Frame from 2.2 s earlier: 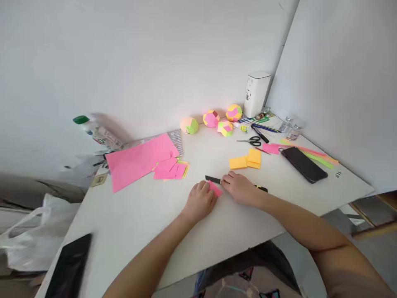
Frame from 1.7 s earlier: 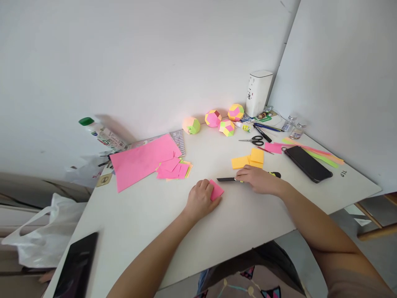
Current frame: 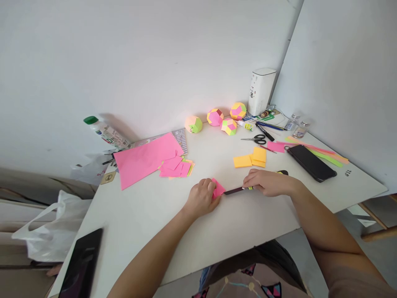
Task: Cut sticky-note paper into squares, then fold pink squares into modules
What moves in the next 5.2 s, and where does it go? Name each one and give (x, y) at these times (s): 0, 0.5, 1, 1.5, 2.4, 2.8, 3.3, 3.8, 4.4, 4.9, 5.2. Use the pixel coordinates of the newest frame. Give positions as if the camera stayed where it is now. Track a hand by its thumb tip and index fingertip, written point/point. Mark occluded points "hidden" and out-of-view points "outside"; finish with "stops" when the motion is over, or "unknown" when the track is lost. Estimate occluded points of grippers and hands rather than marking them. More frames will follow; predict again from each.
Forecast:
black and yellow utility knife: (252, 186) (252, 187) (253, 194) (250, 197) (246, 197) (243, 194) (245, 190) (243, 187) (242, 182) (247, 181) (251, 185)
left hand: (219, 194)/(214, 191) (218, 193)/(215, 192) (219, 194)/(216, 190) (216, 191)/(213, 194) (214, 190)/(212, 195) (213, 190)/(211, 196) (214, 191)/(211, 196) (213, 190)/(211, 197) (223, 196)/(213, 194) (219, 191)/(214, 189) (211, 187)/(210, 193)
right hand: (256, 187)/(242, 193) (255, 188)/(242, 193) (256, 195)/(244, 198) (254, 199)/(247, 204) (248, 199)/(244, 203) (247, 196)/(242, 198) (244, 193)/(237, 194) (239, 191)/(232, 191) (240, 187)/(230, 186) (248, 183)/(234, 187) (254, 185)/(242, 190)

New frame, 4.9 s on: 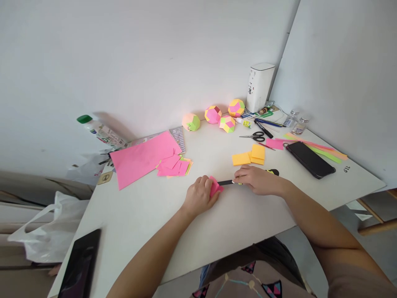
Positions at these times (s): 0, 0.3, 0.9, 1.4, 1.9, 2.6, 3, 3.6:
black and yellow utility knife: (246, 179) (250, 182) (249, 184) (248, 183) (248, 182) (248, 183) (248, 183) (254, 179)
left hand: (217, 190)/(212, 187) (209, 186)/(208, 192) (216, 189)/(209, 188) (216, 191)/(209, 191) (213, 188)/(208, 192) stops
right hand: (246, 181)/(233, 185) (253, 182)/(240, 188) (252, 185)/(240, 190) (251, 183)/(238, 189) (251, 183)/(238, 188) (250, 183)/(237, 188) (250, 184)/(238, 188) (254, 181)/(242, 184)

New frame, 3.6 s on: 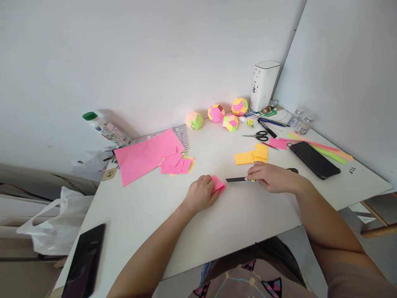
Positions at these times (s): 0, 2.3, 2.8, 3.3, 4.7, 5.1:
black and yellow utility knife: (257, 178) hidden (244, 184) hidden (255, 184) (255, 188)
left hand: (215, 189)/(211, 192) (219, 193)/(212, 193) (220, 192)/(211, 193) (216, 191)/(213, 193) (222, 193)/(218, 187) (219, 193)/(217, 187)

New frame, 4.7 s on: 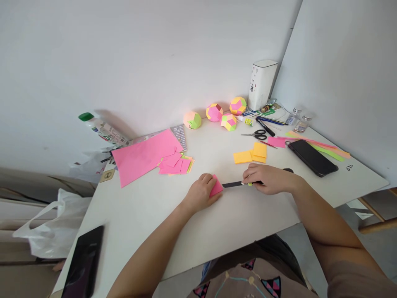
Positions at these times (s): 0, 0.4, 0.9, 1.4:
black and yellow utility knife: (254, 182) (254, 187) (253, 188) (250, 192)
left hand: (221, 193)/(217, 186) (218, 192)/(216, 187) (215, 190)/(214, 193) (213, 187)/(212, 194)
right hand: (255, 182)/(242, 188) (257, 187)/(242, 192) (256, 189)/(242, 194) (252, 193)/(239, 196)

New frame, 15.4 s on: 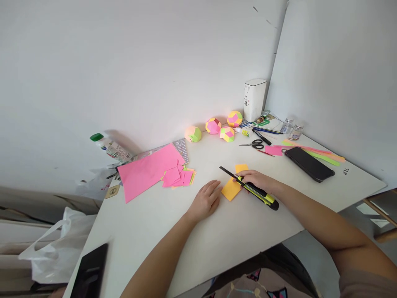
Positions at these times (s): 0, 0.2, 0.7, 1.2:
black and yellow utility knife: (252, 190) (252, 188) (252, 187) (263, 184)
folded yellow paper: (231, 190) (232, 189) (223, 199) (219, 192)
folded yellow paper: (234, 184) (235, 183) (233, 186) (240, 172)
folded yellow paper: (241, 168) (241, 168) (241, 168) (250, 162)
left hand: (218, 199)/(225, 188) (229, 212)/(235, 197) (224, 200)/(220, 206) (218, 195)/(219, 197)
right hand: (242, 181)/(233, 180) (242, 180)/(234, 179) (242, 181)/(234, 182) (248, 174)/(239, 170)

